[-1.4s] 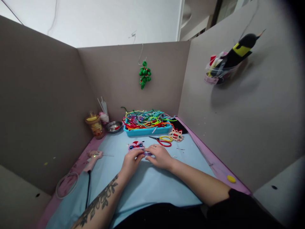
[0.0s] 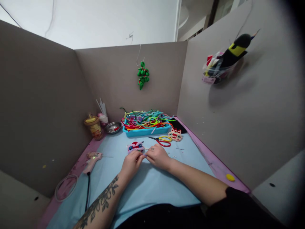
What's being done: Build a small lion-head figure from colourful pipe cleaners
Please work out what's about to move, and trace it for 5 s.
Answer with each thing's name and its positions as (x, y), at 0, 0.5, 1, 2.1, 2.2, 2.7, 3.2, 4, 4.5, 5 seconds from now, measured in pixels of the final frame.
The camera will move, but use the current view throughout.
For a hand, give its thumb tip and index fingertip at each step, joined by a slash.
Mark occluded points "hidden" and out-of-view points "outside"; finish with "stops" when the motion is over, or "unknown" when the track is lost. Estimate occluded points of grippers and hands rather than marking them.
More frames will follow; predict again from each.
left hand: (144, 156)/(143, 158) (136, 149)/(138, 148) (135, 148)/(133, 144) (133, 147)/(131, 146) (131, 146)/(130, 145) (139, 155)/(142, 151) (137, 152)/(139, 148) (140, 153)/(143, 150) (141, 154)/(143, 150) (124, 152)/(126, 146)
right hand: (146, 156)/(148, 157) (150, 152)/(147, 145) (152, 148)/(151, 148) (155, 144)/(154, 144) (155, 144)/(154, 144) (151, 149)/(150, 149) (157, 142)/(156, 139) (148, 150)/(151, 148) (146, 152)/(148, 150) (150, 147)/(149, 145)

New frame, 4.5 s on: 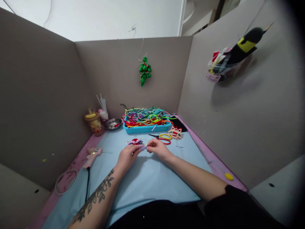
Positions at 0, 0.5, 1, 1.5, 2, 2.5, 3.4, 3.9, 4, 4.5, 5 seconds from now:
purple and red pipe-cleaner lion head: (136, 144) (136, 145) (138, 145) (139, 144) (140, 143) (140, 142) (139, 138) (142, 138) (142, 138) (143, 140) (143, 141)
left hand: (141, 151)/(143, 147) (124, 149)/(126, 143) (132, 150)/(130, 141) (136, 146)/(132, 138) (136, 147)/(136, 138) (134, 143)/(134, 139) (131, 142)/(130, 138) (135, 143)/(133, 139) (136, 143)/(134, 139) (136, 144)/(133, 141) (135, 144)/(134, 141)
right hand: (146, 149)/(148, 147) (150, 144)/(149, 142) (144, 145)/(144, 144) (147, 143)/(146, 141) (150, 143)/(147, 143) (148, 148)/(143, 147) (148, 144)/(150, 143) (150, 142)/(152, 141) stops

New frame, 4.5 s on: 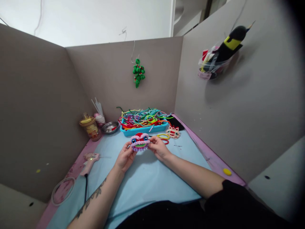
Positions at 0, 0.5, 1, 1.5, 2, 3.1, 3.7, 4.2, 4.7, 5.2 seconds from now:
left hand: (134, 147)/(131, 144) (133, 146)/(131, 144) (134, 147)/(133, 145) (132, 145)/(131, 143) (132, 144)/(129, 143) (142, 151)/(141, 144) (143, 152)/(142, 144) stops
right hand: (148, 144)/(152, 141) (149, 145)/(151, 141) (148, 146)/(151, 141) (148, 146)/(150, 141) (148, 144)/(150, 140) (144, 151)/(141, 150) (146, 149)/(143, 148) (147, 148)/(145, 150) stops

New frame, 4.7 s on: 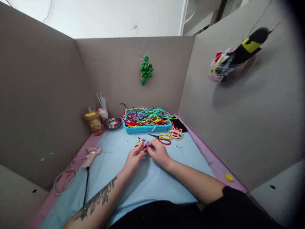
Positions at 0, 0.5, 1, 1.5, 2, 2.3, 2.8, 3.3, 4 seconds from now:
left hand: (146, 151)/(145, 142) (147, 151)/(145, 142) (147, 151)/(145, 142) (147, 153)/(146, 143) (140, 146)/(138, 143) (141, 145)/(136, 141) (141, 145)/(133, 139) stops

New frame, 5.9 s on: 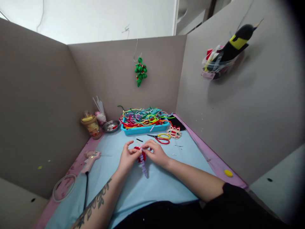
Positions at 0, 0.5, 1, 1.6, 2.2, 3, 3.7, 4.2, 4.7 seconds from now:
purple and red pipe-cleaner lion head: (141, 155) (141, 155) (138, 145) (140, 145) (141, 149) (135, 143) (133, 142) (136, 142) (138, 143)
left hand: (142, 150)/(134, 142) (139, 146)/(136, 144) (136, 145)/(133, 143) (138, 147)/(135, 144) (139, 147)/(137, 146) (129, 144)/(126, 141) (127, 143)/(124, 141) (127, 144)/(128, 140) (130, 146)/(130, 141)
right hand: (144, 150)/(141, 149) (144, 150)/(141, 150) (140, 155)/(141, 153) (143, 150)/(144, 152) (144, 149)/(143, 148) (145, 148)/(143, 144) (144, 146)/(146, 145) (144, 146)/(148, 142) (146, 145)/(149, 141)

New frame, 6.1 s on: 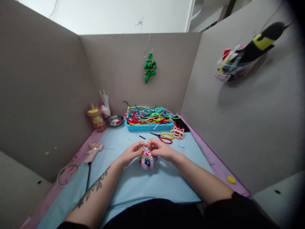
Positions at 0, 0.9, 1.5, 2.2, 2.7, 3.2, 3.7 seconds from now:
purple and red pipe-cleaner lion head: (147, 160) (146, 153) (145, 149) (145, 148) stops
right hand: (152, 155)/(150, 149) (151, 148)/(149, 148) stops

